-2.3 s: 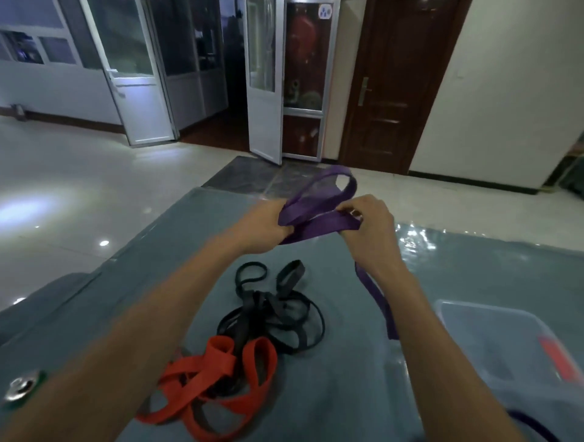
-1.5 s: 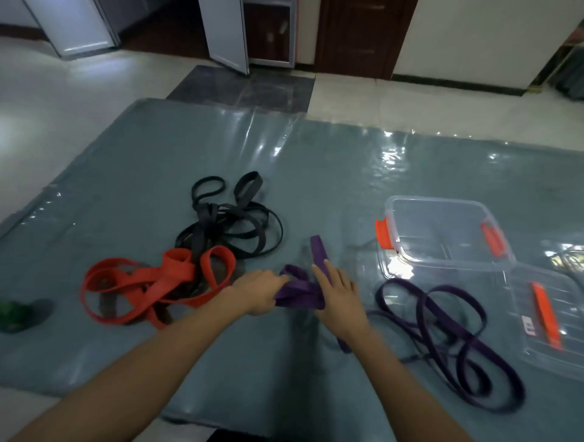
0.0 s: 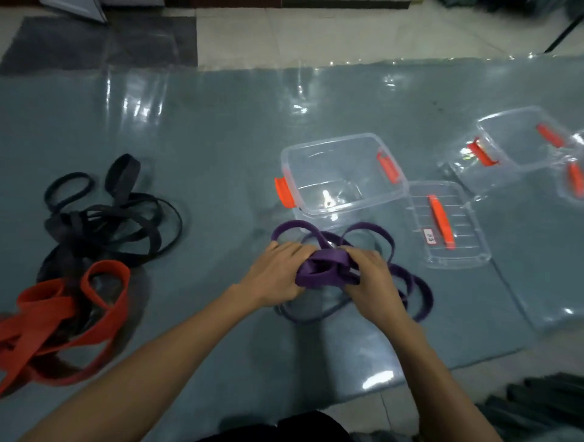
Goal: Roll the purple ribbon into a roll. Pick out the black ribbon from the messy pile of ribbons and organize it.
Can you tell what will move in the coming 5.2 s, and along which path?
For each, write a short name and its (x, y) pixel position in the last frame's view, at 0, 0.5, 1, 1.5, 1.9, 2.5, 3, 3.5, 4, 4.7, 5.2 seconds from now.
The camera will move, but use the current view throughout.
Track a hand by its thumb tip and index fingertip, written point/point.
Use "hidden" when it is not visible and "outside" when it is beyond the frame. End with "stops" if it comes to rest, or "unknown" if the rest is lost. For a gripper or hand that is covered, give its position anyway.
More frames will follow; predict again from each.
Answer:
purple ribbon: (325, 268) (371, 299) (351, 295) (319, 301) (270, 276) stops
wide black ribbon: (87, 232) (87, 232) (87, 232) (87, 232) (87, 232) (87, 232) (104, 227) (111, 187) (165, 110) (189, 139) (185, 146)
left hand: (307, 280)/(313, 254) (358, 328)/(361, 278) (330, 303)/(326, 265) (301, 304)/(297, 275) (233, 299)/(228, 282) (82, 292)/(70, 268) (71, 254)/(64, 229) (90, 204)/(67, 167) (170, 183)/(160, 165) (139, 159)/(156, 151) (162, 140)/(174, 140)
right hand: (345, 282)/(339, 253) (376, 319)/(381, 273) (362, 307)/(377, 260) (330, 294)/(329, 264) (271, 277)/(263, 256) (129, 252)/(128, 217) (136, 245)/(143, 231) (112, 154)/(112, 153) (143, 9)/outside (277, 129)/(270, 124) (173, 187)/(194, 118)

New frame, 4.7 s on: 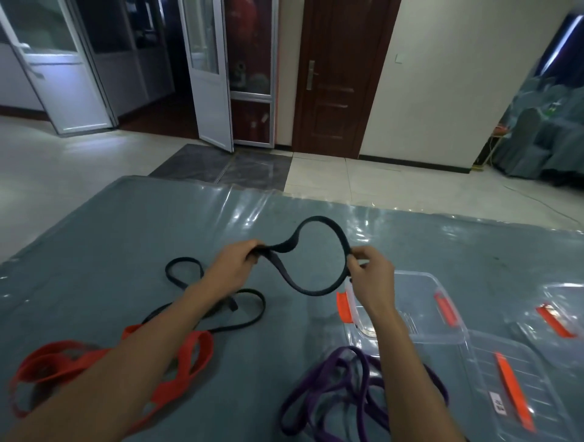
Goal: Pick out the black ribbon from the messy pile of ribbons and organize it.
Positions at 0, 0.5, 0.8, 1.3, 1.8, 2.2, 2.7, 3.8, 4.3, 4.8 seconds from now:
wide black ribbon: (283, 248) (279, 251) (274, 253) (270, 253) (257, 188) (237, 221) (136, 278) (95, 344) (130, 276) (180, 273)
left hand: (251, 255)/(263, 252) (273, 247)/(279, 249) (265, 266)/(262, 267) (227, 283)/(230, 285) (226, 153)/(242, 146) (204, 192)/(213, 179) (55, 263)/(74, 250) (21, 338)/(18, 343) (39, 286)/(52, 276) (106, 283)/(116, 273)
right hand: (353, 257)/(348, 252) (269, 281)/(297, 238) (289, 261)/(289, 258) (314, 255)/(313, 252) (285, 251)/(285, 241) (272, 274)/(269, 268) (185, 295)/(182, 290) (123, 367)/(126, 340) (171, 290)/(172, 272) (216, 273)/(212, 265)

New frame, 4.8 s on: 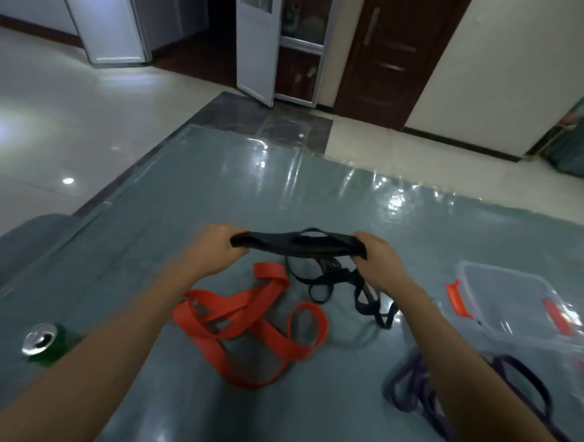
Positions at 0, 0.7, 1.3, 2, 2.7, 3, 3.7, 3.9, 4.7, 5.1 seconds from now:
wide black ribbon: (297, 244) (343, 286) (354, 284) (341, 253) (326, 265) (335, 274) (506, 291) outside outside outside
thin black ribbon: (333, 278) (316, 269) (316, 269) (319, 278) (302, 271) (304, 279) (268, 273) stops
left hand: (245, 248)/(254, 239) (294, 315)/(306, 292) (329, 315)/(339, 317) (317, 240)/(317, 242) (286, 227)/(284, 236) (290, 283)/(281, 283) (425, 306)/(429, 287) (481, 340)/(482, 330) outside outside
right hand: (357, 254)/(350, 244) (371, 294)/(366, 289) (378, 298)/(374, 295) (363, 270)/(360, 259) (361, 299)/(361, 277) (373, 291)/(370, 277) (514, 297)/(524, 257) outside outside outside

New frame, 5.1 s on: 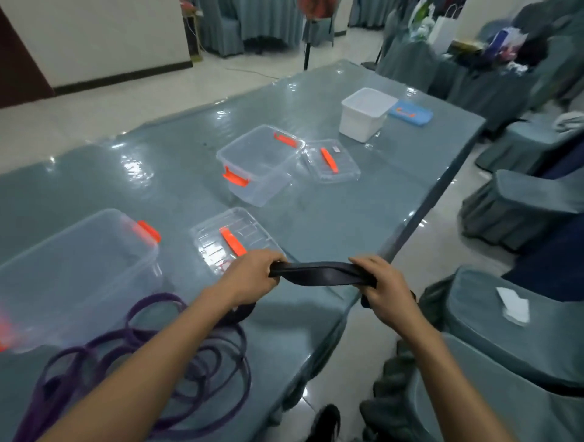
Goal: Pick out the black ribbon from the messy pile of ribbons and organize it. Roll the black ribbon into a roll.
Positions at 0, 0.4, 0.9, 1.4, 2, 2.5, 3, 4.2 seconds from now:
wide black ribbon: (321, 273) (386, 234) (358, 194) (331, 174) (342, 165) (329, 187) hidden hidden
left hand: (273, 277)/(284, 268) (338, 243)/(345, 236) (328, 214)/(332, 204) (310, 200)/(305, 191) (305, 220)/(290, 210) (259, 336)/(245, 341) outside outside
right hand: (362, 285)/(351, 261) (406, 248)/(396, 232) (377, 201)/(364, 197) (343, 184)/(333, 180) (311, 197)/(294, 190) (268, 300)/(258, 308) outside outside

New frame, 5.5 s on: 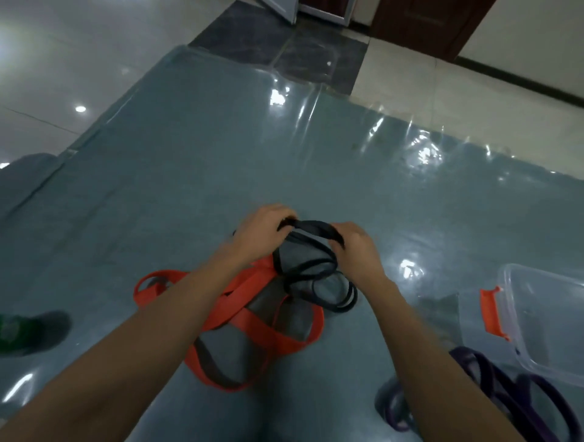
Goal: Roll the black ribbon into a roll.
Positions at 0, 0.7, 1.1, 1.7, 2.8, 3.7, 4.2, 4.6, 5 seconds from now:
thin black ribbon: (312, 255) (313, 273) (332, 295) (375, 275) outside outside outside outside outside
left hand: (290, 227)/(293, 220) (296, 266)/(292, 262) (308, 291)/(313, 282) (366, 295)/(362, 274) outside outside outside outside outside
right hand: (334, 240)/(328, 231) (320, 298)/(331, 255) (338, 335)/(351, 280) (401, 291)/(403, 290) outside outside outside outside outside

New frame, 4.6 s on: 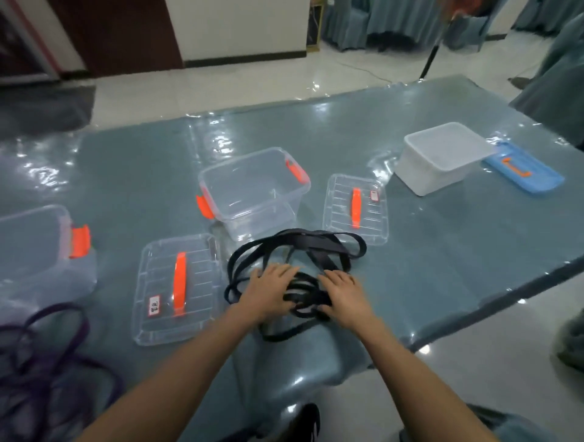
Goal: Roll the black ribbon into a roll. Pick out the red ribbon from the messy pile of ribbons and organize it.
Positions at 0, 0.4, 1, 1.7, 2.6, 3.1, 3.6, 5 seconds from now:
thin black ribbon: (306, 296) (289, 303) (278, 297) stops
left hand: (297, 301)/(297, 265) (275, 305)/(273, 278) outside outside outside outside outside outside
right hand: (317, 307)/(319, 275) (304, 300)/(294, 278) (40, 404)/(21, 383) outside outside outside outside outside

